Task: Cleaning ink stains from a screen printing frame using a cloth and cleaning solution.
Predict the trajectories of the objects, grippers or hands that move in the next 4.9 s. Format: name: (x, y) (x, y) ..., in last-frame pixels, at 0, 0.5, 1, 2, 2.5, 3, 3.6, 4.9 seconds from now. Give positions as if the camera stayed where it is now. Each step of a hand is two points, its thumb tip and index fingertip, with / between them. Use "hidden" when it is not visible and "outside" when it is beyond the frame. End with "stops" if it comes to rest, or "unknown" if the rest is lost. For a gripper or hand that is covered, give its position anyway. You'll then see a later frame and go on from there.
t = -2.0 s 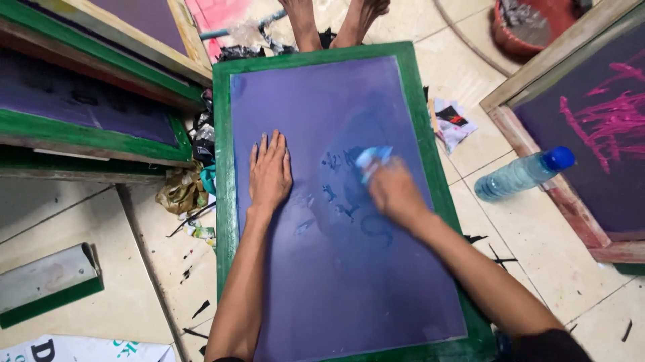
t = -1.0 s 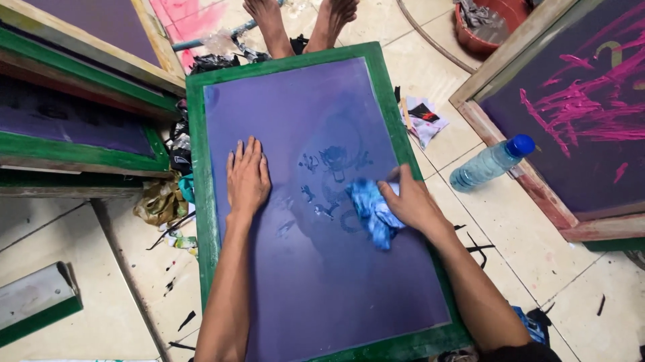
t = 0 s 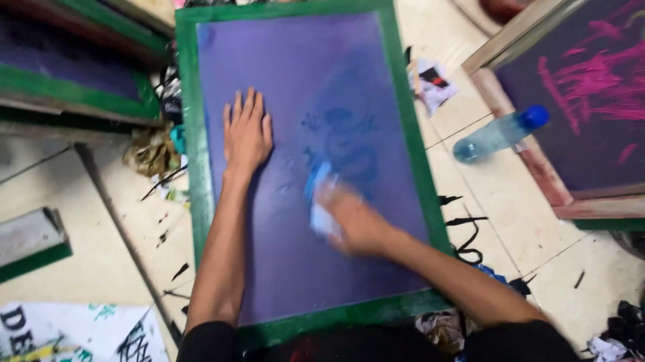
blue-stained white cloth: (324, 199) (351, 205) (366, 257) (327, 139) (310, 206) (326, 258) stops
clear plastic bottle with blue cap: (500, 134) (500, 134) (500, 134) (500, 134) (500, 134) (500, 134) (495, 125) (457, 11)
left hand: (269, 116)/(259, 94) (274, 115)/(264, 93) (273, 112)/(263, 89) (272, 114)/(264, 93) (273, 118)/(266, 97) (275, 123)/(271, 100) (319, 144)/(314, 118) (293, 129)/(284, 107)
right hand: (324, 233)/(317, 199) (358, 232)/(343, 203) (374, 281)/(353, 267) (325, 168)/(325, 138) (311, 231)/(298, 216) (473, 164)/(531, 172) (475, 131)/(512, 125) (437, 30)/(424, 10)

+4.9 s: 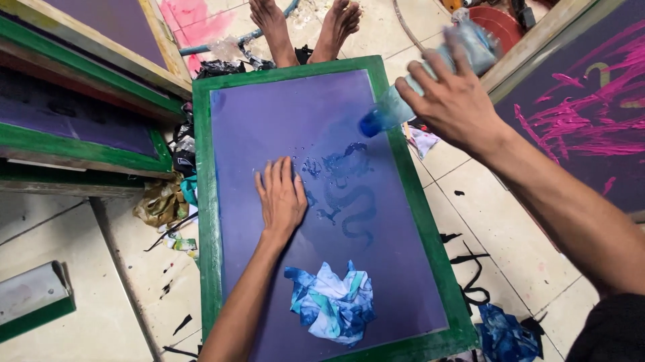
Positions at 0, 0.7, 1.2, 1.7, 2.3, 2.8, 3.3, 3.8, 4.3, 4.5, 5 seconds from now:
blue-stained white cloth: (332, 303) (332, 303) (332, 303) (332, 303) (391, 253) (377, 194) (381, 163) (381, 183) (368, 145) (364, 156) (351, 168)
clear plastic bottle with blue cap: (431, 78) (493, 164) stops
right hand: (418, 92)/(405, 77) (471, 169)/(512, 169) (457, 176)/(502, 178) (372, 319)/(325, 291) (381, 234)/(385, 216) (382, 217)/(373, 196) (376, 172)/(383, 161) (380, 184)/(379, 169) (361, 145)/(367, 126) (361, 159)/(359, 150) (346, 173)/(340, 167)

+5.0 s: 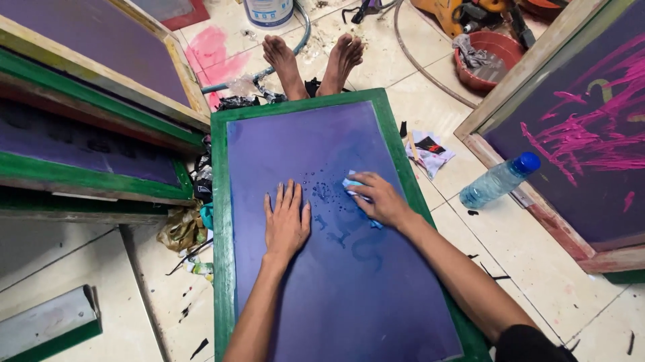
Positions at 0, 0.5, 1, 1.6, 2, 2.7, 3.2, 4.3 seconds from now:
blue-stained white cloth: (357, 191) (363, 182) (345, 188) (355, 199) (339, 186) (337, 201) (315, 186) (354, 162)
right hand: (352, 196)/(346, 190) (359, 180)/(356, 173) (339, 187)/(333, 182) (351, 195)/(346, 189) (336, 184)/(330, 180) (334, 197)/(327, 195) (312, 193)/(306, 190) (351, 163)/(344, 158)

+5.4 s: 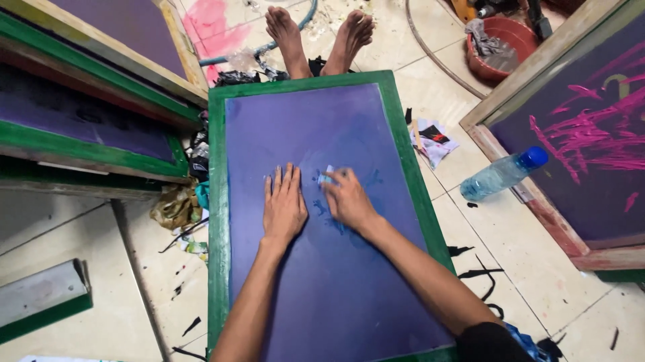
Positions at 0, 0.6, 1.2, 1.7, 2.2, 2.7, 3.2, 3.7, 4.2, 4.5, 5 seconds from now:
blue-stained white cloth: (328, 185) (332, 186) (328, 224) (327, 217) (353, 243) (339, 229) (343, 220) (363, 227) (374, 227) (362, 237) (363, 239)
left hand: (297, 194)/(298, 167) (298, 194)/(298, 168) (299, 195)/(299, 168) (299, 193)/(298, 168) (318, 195)/(299, 170) (314, 193)/(298, 169) (313, 192)/(300, 169) (321, 201)/(302, 171) (328, 207)/(306, 172) stops
right hand: (325, 190)/(320, 186) (328, 186)/(325, 185) (324, 227)/(318, 223) (328, 230)/(325, 226) (348, 246)/(340, 240) (333, 228)/(328, 225) (338, 219)/(333, 216) (358, 224)/(352, 216) (369, 229)/(363, 225) (359, 242)/(353, 239) (362, 244)/(354, 242)

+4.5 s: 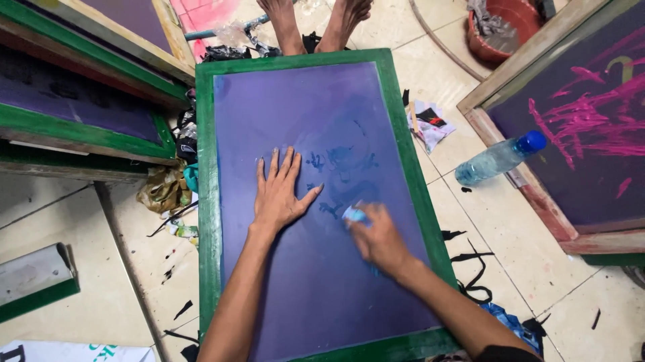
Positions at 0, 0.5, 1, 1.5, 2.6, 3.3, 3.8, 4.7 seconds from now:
blue-stained white cloth: (356, 222) (357, 224) (353, 235) (386, 243) (386, 228) (357, 233) (385, 169) (366, 160)
right hand: (353, 227)/(346, 224) (355, 229)/(348, 227) (351, 244)/(343, 239) (382, 247)/(375, 244) (382, 233)/(376, 232) (355, 242)/(349, 239) (379, 168)/(375, 163) (362, 163)/(359, 160)

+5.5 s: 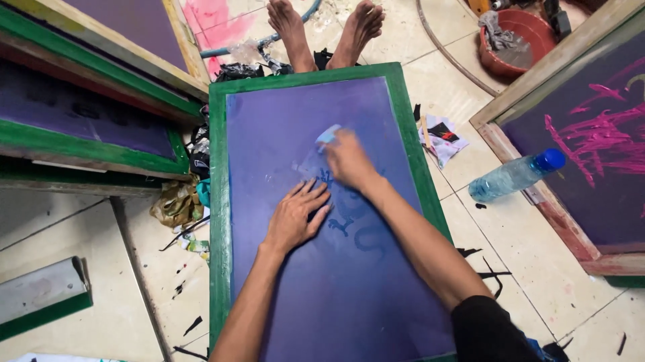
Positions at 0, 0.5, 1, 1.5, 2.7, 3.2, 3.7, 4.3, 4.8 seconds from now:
blue-stained white cloth: (330, 140) (380, 120) (389, 116) (343, 177) (281, 164) (304, 194) (278, 177) (274, 211) (365, 181)
left hand: (330, 208)/(332, 193) (330, 211)/(334, 193) (327, 209)/(332, 203) (368, 252)/(374, 227) (376, 262)/(369, 255) (368, 264)/(378, 253) (225, 183)/(208, 176) (234, 184)/(214, 175) (242, 188)/(221, 171)
right hand: (328, 153)/(321, 148) (378, 117)/(377, 111) (377, 123)/(381, 113) (339, 184)/(335, 180) (279, 173)/(282, 175) (294, 197)/(291, 192) (269, 179)/(267, 178) (270, 230)/(270, 224) (355, 196)/(356, 190)

